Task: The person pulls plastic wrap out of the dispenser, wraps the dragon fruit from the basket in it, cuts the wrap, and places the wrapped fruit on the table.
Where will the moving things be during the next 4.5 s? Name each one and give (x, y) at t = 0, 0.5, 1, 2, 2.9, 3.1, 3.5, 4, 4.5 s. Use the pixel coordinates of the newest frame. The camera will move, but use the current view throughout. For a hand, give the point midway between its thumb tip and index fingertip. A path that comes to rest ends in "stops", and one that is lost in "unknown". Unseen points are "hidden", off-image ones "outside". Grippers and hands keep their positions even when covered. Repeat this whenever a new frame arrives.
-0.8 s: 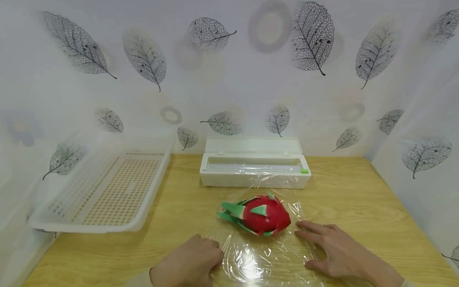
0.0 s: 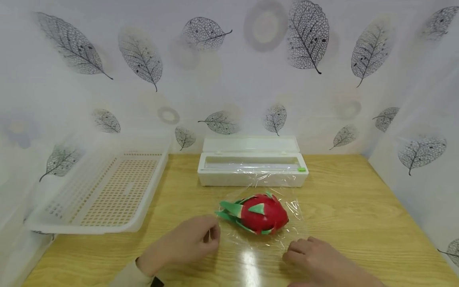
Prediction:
clear plastic wrap sheet: (262, 223) (261, 217) (262, 212) (265, 212) (264, 208) stops
left hand: (215, 243) (212, 229) (209, 218) (223, 241) (211, 212) (212, 207) (216, 193) (218, 194) (220, 193)
right hand: (285, 274) (300, 251) (314, 226) (315, 221) (320, 218) (321, 219) (320, 216) (319, 213) (311, 204)

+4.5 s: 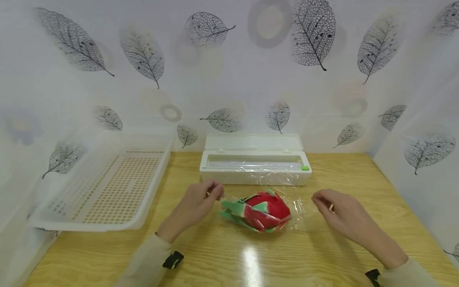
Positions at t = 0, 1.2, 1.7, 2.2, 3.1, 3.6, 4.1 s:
left hand: (223, 192) (225, 201) (224, 198) (224, 209) (238, 220) (236, 210) (241, 208)
right hand: (314, 203) (298, 207) (297, 206) (303, 216) (285, 220) (281, 214) (280, 211)

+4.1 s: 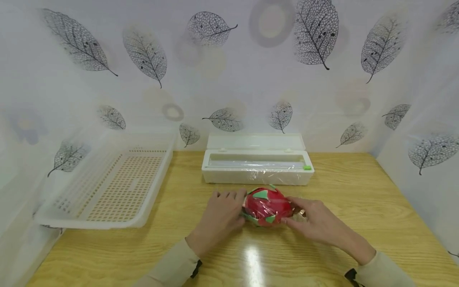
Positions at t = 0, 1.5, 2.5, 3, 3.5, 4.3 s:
red dragon fruit: (265, 206) (261, 197) stops
left hand: (243, 207) (241, 192) (235, 189) (255, 177) (213, 184) (216, 185)
right hand: (282, 210) (273, 194) (313, 180) (299, 188) (298, 193) (305, 192)

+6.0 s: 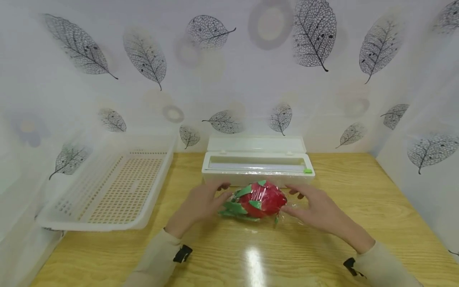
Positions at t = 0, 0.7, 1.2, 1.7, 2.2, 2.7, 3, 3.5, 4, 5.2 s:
red dragon fruit: (259, 199) (272, 200) stops
clear plastic wrap sheet: (264, 199) (281, 202) stops
left hand: (233, 191) (271, 189) (303, 169) (310, 172) (304, 172) (305, 172) (305, 171) (305, 171) (305, 171) (298, 174)
right hand: (281, 196) (318, 173) (314, 173) (313, 173) (314, 174) (310, 184) (305, 184) (305, 185) (308, 185) (309, 186)

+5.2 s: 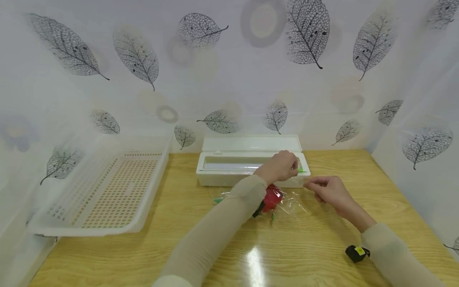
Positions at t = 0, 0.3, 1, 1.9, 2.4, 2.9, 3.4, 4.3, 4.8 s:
green slide cutter: (301, 170) (299, 170) (297, 170) (296, 171) (296, 172) (296, 171) (293, 171) (289, 171) (288, 171)
left hand: (294, 173) (293, 174) (292, 173) (291, 173) (292, 173) (292, 173) (289, 173) (286, 173) (285, 173)
right hand: (305, 185) (311, 176) (306, 176) (302, 179) stops

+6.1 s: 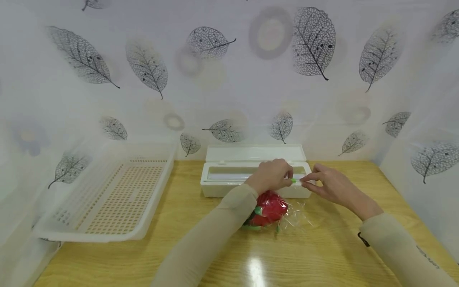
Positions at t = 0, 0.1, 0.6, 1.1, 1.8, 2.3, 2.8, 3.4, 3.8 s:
green slide cutter: (293, 180) (293, 181) (293, 180) (291, 180) (290, 180) (288, 180) (286, 179) (283, 179) (282, 179)

